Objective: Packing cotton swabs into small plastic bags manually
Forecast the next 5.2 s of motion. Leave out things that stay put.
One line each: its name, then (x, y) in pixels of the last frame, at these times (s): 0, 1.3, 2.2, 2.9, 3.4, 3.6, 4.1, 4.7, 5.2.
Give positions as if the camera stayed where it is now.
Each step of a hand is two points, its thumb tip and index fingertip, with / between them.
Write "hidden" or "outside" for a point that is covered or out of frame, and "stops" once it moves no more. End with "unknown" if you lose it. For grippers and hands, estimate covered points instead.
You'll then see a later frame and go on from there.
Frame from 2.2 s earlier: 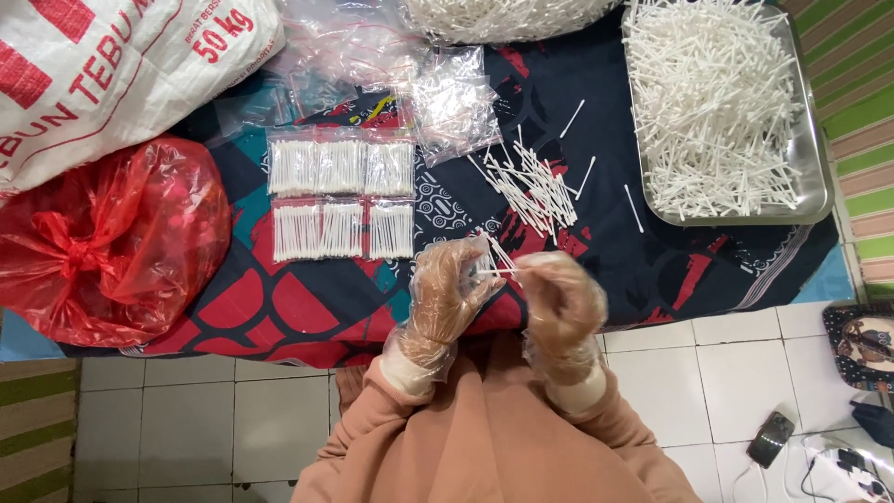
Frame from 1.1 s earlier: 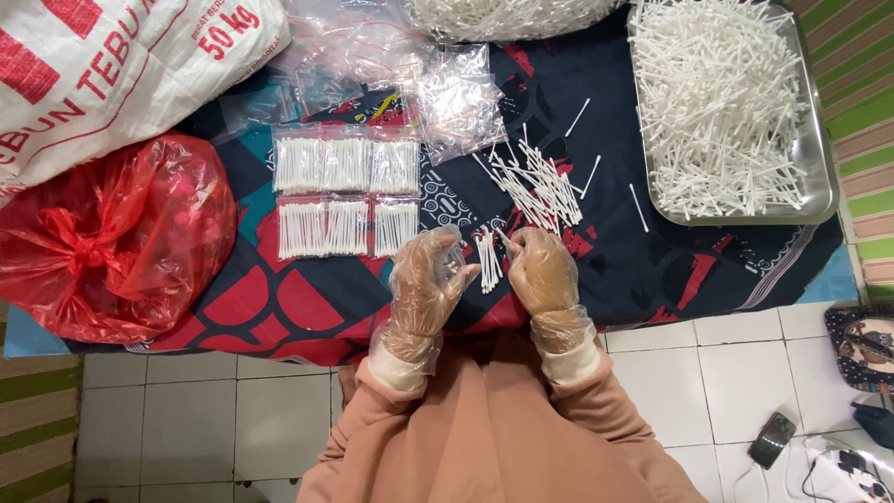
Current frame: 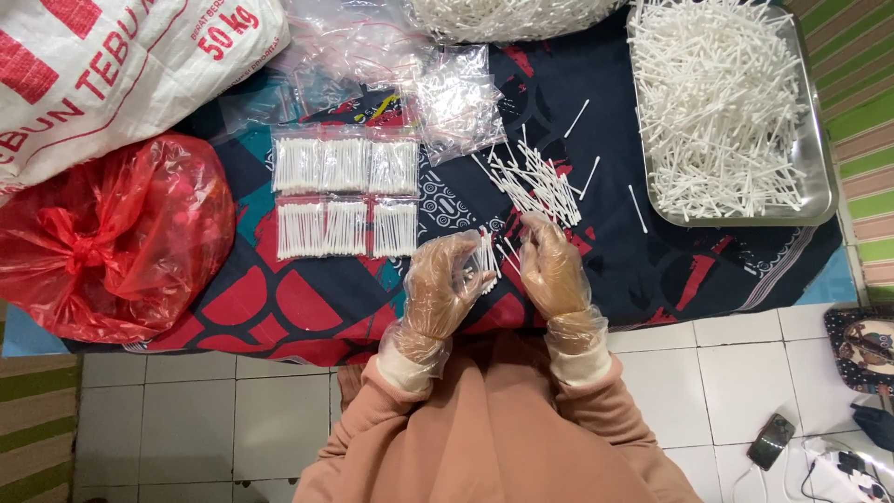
small clear zip bag: (465, 265) (464, 265) (481, 276) (462, 268) (482, 277) (478, 282) (469, 279) (430, 269) (459, 275)
white cotton swab: hidden hidden hidden (503, 254) (515, 270) hidden hidden hidden hidden
left hand: (500, 270)/(476, 243) (500, 269)/(474, 243) (510, 276)/(492, 251) (494, 265)/(471, 240) (514, 279)/(495, 253) (506, 271)/(482, 247) (495, 282)/(480, 246) (465, 263)/(441, 245) (494, 273)/(473, 250)
right hand: (528, 247)/(520, 219) (512, 252)/(514, 240) (498, 272)/(515, 268) (511, 262)/(513, 260) (514, 271)/(530, 268) (484, 279)/(481, 270) (476, 277)/(473, 272) (490, 255)/(494, 256) (517, 245)/(520, 212)

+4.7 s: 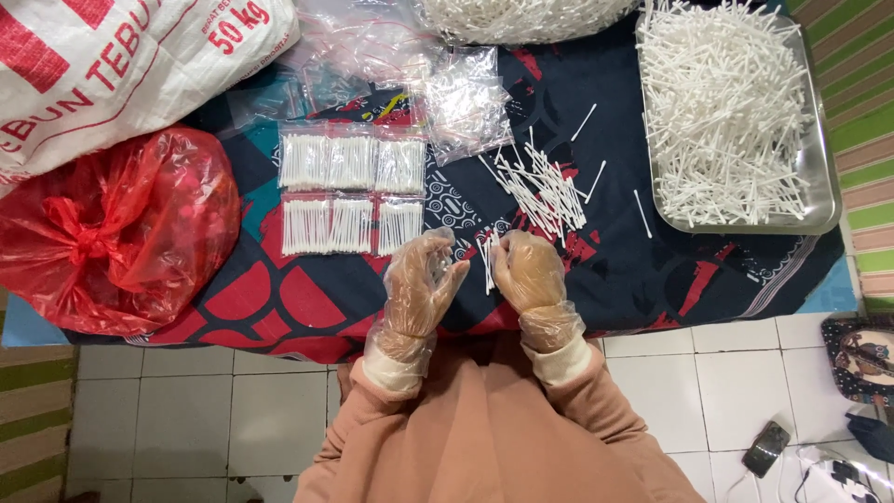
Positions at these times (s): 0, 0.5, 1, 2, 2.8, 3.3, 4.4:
small clear zip bag: (440, 264) (469, 271) (486, 273) (457, 278) (476, 286) (448, 273) (477, 280)
left hand: (475, 260)/(452, 240) (504, 270)/(484, 247) (515, 275)/(495, 251) (496, 276)/(471, 262) (506, 276)/(497, 271) (481, 267)/(460, 253) (499, 277)/(488, 260)
right hand: (498, 253)/(502, 254) (527, 243)/(531, 210) (510, 267)/(525, 268) (503, 254)/(504, 252) (479, 278)/(483, 273) (493, 250)/(510, 231) (486, 278)/(497, 274)

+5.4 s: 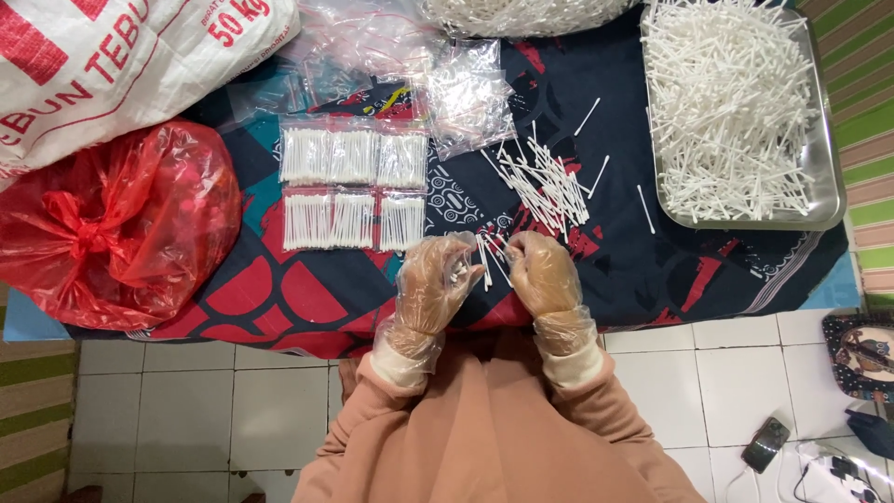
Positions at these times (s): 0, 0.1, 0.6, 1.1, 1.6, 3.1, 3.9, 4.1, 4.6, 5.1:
small clear zip bag: (455, 267) (459, 269) (480, 277) (458, 265) (457, 267) (471, 270) (459, 270) (465, 270) (467, 276) (439, 267)
left hand: (495, 262)/(467, 240) (497, 263)/(469, 236) (498, 275)/(497, 244) (493, 264)/(471, 242) (499, 263)/(472, 243) (495, 274)/(481, 254) (491, 267)/(476, 249) (498, 267)/(472, 245) (487, 263)/(479, 238) (476, 267)/(457, 248)
right hand: (509, 255)/(511, 252) (518, 251)/(513, 234) (492, 271)/(492, 271) (502, 250)/(502, 241) (518, 254)/(506, 250) (495, 262)/(493, 250) (513, 246)/(511, 227) (521, 250)/(534, 246) (466, 278)/(471, 275) (474, 263)/(489, 246)

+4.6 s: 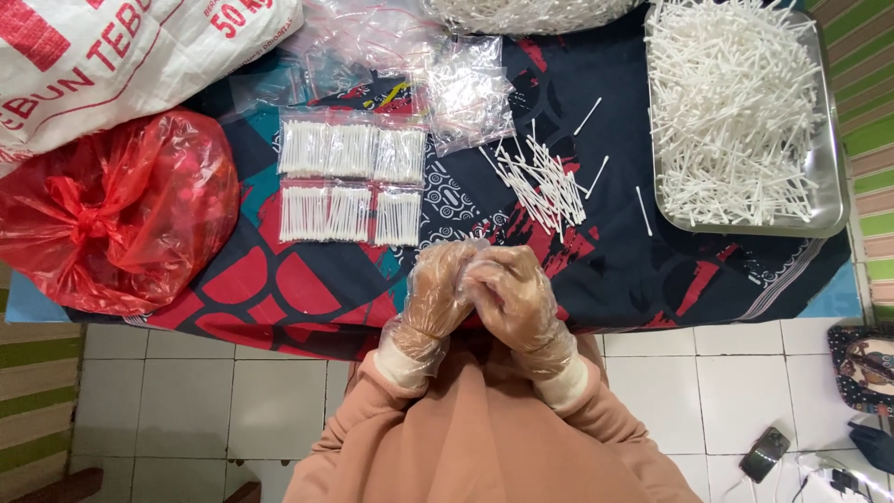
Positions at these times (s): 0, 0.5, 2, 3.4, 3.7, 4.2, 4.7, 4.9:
small clear zip bag: (467, 274) (439, 265) (452, 263) (487, 262) (490, 265) (481, 282) (491, 265) (489, 270)
left hand: (487, 261)/(479, 237) (475, 265)/(456, 246) (482, 270)/(476, 251) (483, 279)/(475, 274) (484, 290)/(471, 283) (488, 311)/(476, 301) (500, 291)/(491, 279) (508, 295)/(500, 284)
right hand: (465, 276)/(469, 273) (474, 262)/(490, 245) (483, 266)/(487, 237) (486, 286)/(487, 282) (486, 295)/(494, 285) (482, 303)/(492, 297) (488, 282)/(500, 279) (490, 286)/(502, 288)

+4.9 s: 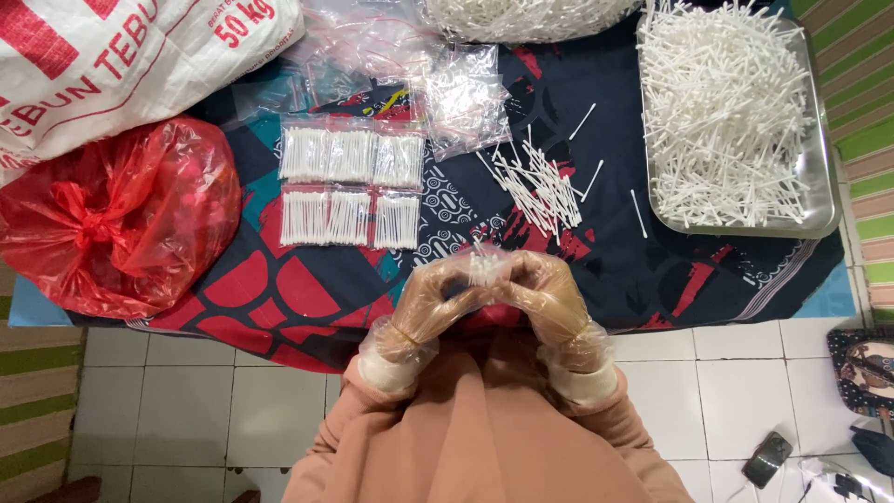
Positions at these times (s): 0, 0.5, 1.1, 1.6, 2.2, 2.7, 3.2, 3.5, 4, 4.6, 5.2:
small clear zip bag: (486, 267) (483, 259) (486, 259) (489, 264) (489, 266) (486, 270) (484, 273) (486, 266) (455, 256) (437, 253) (450, 259)
white cotton swab: hidden hidden hidden hidden hidden hidden hidden hidden hidden (485, 248) (518, 234)
left hand: (504, 291)/(497, 281) (495, 282)/(479, 275) (504, 278)/(500, 279) (497, 285)/(486, 283) (490, 285)/(480, 284) (498, 290)/(494, 288) (481, 281)/(483, 280) (479, 287)/(473, 279) (465, 265)/(473, 254) (454, 257)/(443, 249) (464, 263)/(470, 252)
right hand: (487, 283)/(499, 285) (490, 273)/(491, 266) (485, 277)/(485, 270) (483, 272)/(486, 261) (507, 273)/(506, 272) (498, 281)/(500, 276) (499, 276)/(503, 265) (472, 295)/(469, 283) (468, 298)/(476, 268) (490, 257)/(492, 251) (514, 240)/(518, 221)

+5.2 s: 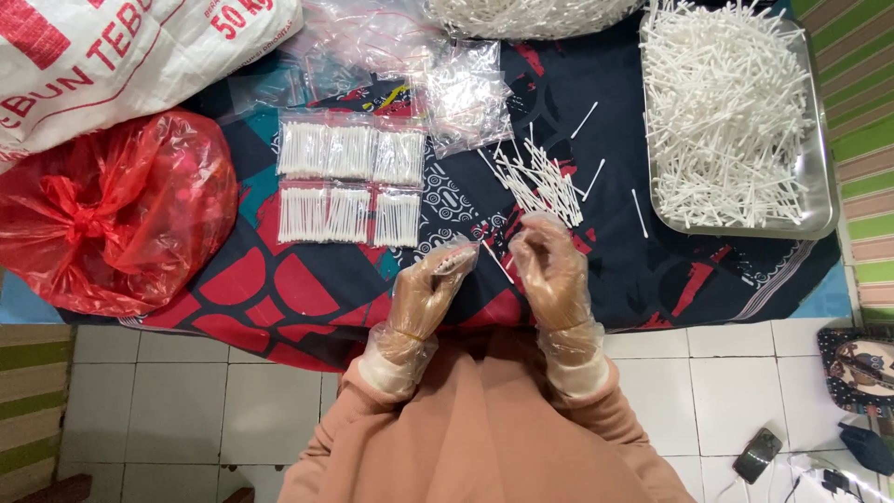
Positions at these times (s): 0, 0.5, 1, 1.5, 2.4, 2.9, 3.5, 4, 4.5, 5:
small clear zip bag: (451, 258) (473, 277) (464, 268) (437, 255) (470, 276) (471, 290) (475, 304) (471, 299) (469, 282) (476, 285)
white cotton swab: (520, 235) (501, 271) hidden hidden hidden hidden hidden hidden hidden hidden
left hand: (465, 263)/(471, 251) (483, 284)/(498, 273) (468, 272)/(481, 263) (451, 256)/(462, 246) (481, 282)/(493, 272) (487, 289)/(498, 284) (483, 307)/(493, 307) (477, 292)/(480, 300) (475, 275)/(482, 268) (477, 276)/(470, 272)
right hand: (516, 240)/(520, 221) (502, 271)/(513, 272) (482, 273)/(483, 265) (489, 258)/(491, 253) (492, 273)/(495, 268) (484, 296)/(479, 279) (481, 300)/(470, 290) (479, 287)/(473, 279) (488, 271)/(489, 271) (498, 268)/(495, 275)

